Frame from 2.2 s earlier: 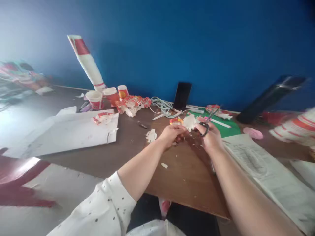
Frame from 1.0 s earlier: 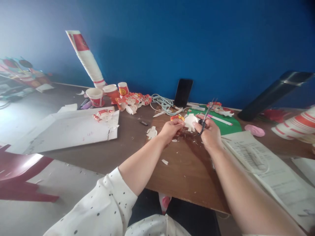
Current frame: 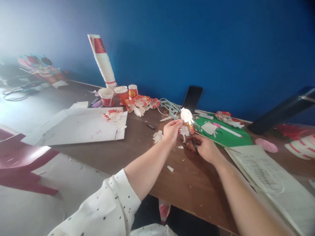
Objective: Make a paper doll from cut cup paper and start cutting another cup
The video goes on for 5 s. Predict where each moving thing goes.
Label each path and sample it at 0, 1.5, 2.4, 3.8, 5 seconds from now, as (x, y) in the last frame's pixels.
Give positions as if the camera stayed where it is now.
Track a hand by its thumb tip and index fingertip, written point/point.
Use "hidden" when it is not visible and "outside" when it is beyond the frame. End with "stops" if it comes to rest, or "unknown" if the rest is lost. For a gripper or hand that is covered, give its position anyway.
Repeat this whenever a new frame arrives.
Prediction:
white cup-paper cutout: (187, 117) (193, 121) stops
left hand: (183, 120)/(183, 121) (190, 125)/(188, 128) stops
right hand: (186, 146)/(186, 141) (188, 138)/(187, 138) (191, 137)/(188, 138) (191, 139)/(191, 142) (196, 135)/(190, 138)

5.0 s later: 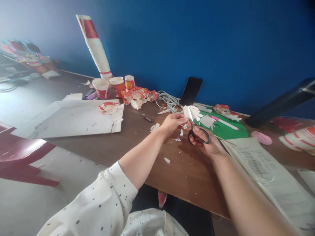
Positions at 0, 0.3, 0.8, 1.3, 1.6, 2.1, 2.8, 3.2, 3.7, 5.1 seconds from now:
right hand: (194, 128)/(187, 130) (193, 127)/(188, 131) (193, 127)/(188, 131) (193, 128)/(189, 132) (193, 130)/(192, 136) (190, 132)/(190, 136) (190, 132)/(189, 135) (189, 131)/(189, 135) stops

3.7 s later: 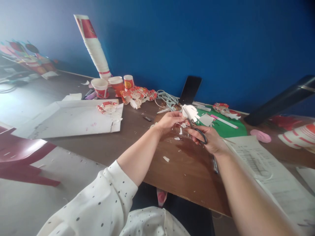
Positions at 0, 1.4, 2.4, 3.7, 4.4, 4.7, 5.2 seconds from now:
right hand: (188, 130)/(187, 133) (187, 132)/(186, 132) (186, 132)/(186, 133) (188, 129)/(189, 136) stops

